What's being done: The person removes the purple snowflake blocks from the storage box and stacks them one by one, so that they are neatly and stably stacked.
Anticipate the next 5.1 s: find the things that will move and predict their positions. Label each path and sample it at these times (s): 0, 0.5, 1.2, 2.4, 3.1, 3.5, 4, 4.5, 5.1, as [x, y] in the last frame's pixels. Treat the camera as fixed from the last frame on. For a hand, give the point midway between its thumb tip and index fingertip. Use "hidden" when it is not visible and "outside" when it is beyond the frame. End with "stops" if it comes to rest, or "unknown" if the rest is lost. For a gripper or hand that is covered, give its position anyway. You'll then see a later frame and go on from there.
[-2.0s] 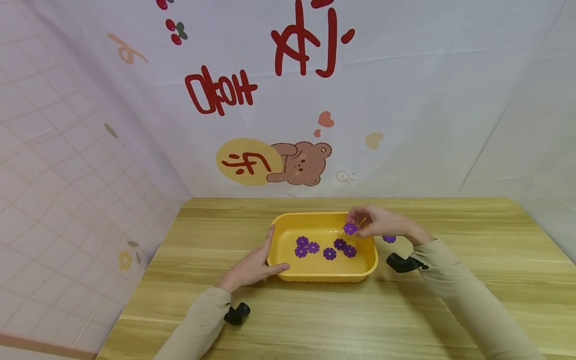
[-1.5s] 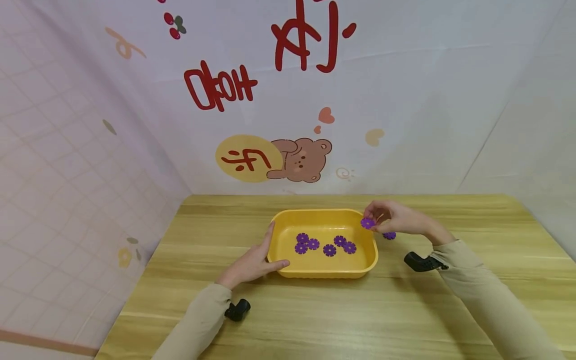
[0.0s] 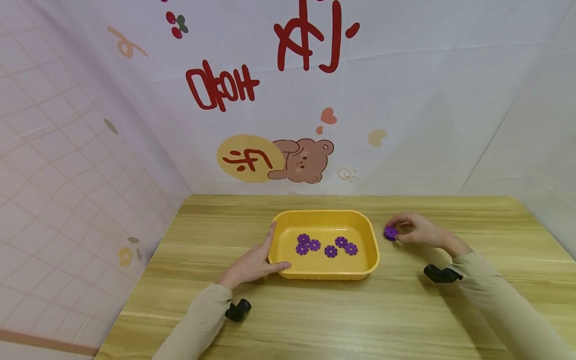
right hand: [392, 235] [392, 236] [393, 237] [387, 229] [365, 220] [347, 216] [325, 222] [308, 229] [302, 238]

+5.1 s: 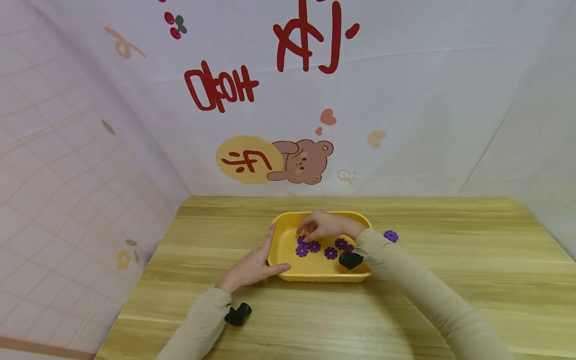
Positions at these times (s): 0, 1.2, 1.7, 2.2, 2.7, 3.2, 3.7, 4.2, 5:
purple snowflake block: [303, 241] [301, 241] [298, 242] [298, 235] [301, 234] [318, 226] [345, 218] [365, 220] [388, 230]
right hand: [302, 240] [300, 243] [298, 246] [298, 238] [301, 237] [319, 229] [346, 221] [366, 223] [390, 232]

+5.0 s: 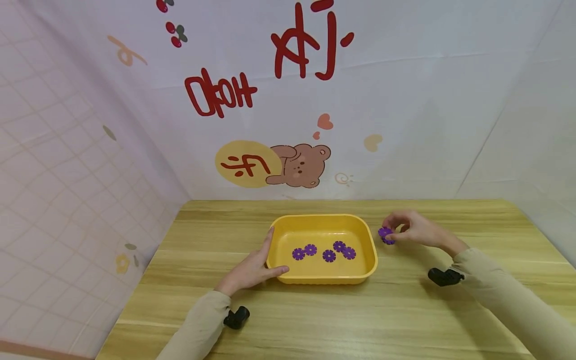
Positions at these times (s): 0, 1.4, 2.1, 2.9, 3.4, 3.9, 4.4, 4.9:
right hand: [387, 234] [392, 239] [391, 239] [391, 233] [384, 226] [368, 226] [344, 223] [333, 212]

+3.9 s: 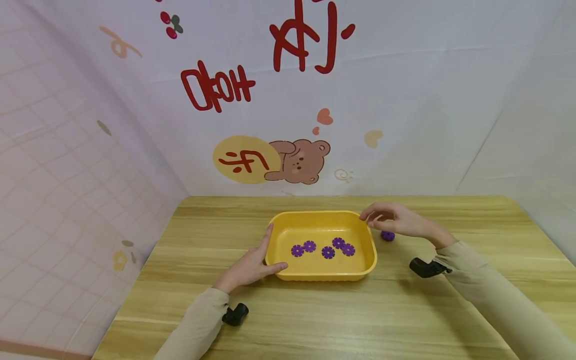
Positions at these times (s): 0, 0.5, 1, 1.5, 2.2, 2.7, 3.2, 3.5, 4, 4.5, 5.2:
right hand: [367, 223] [343, 220] [332, 208] [315, 213] [306, 235] [310, 243] [312, 247] stops

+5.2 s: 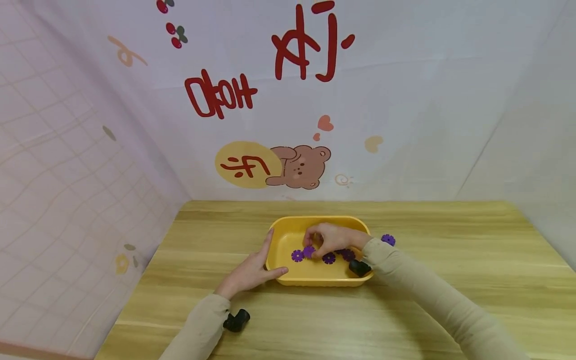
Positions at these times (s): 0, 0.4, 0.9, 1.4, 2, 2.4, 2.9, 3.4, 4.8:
purple snowflake block: [309, 251] [307, 246] [313, 237] [340, 225] [369, 224] [381, 228] [390, 235] stops
right hand: [310, 254] [309, 249] [316, 239] [343, 229] [373, 227] [384, 230] [394, 239] stops

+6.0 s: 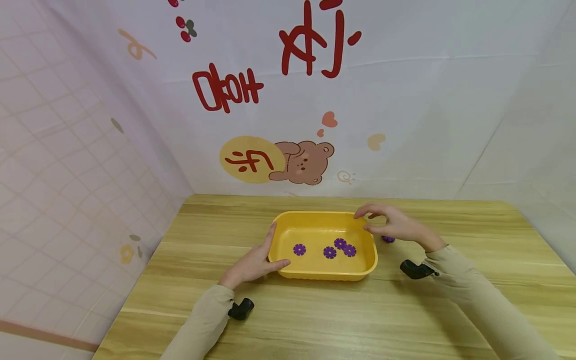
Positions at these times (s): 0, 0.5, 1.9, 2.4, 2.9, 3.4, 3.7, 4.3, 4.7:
purple snowflake block: [329, 252] [329, 252] [318, 250] [319, 249] [318, 250] [316, 248] [316, 248] [325, 240] [337, 236]
right hand: [361, 225] [345, 234] [318, 253] [319, 252] [318, 254] [316, 253] [317, 251] [327, 243] [338, 240]

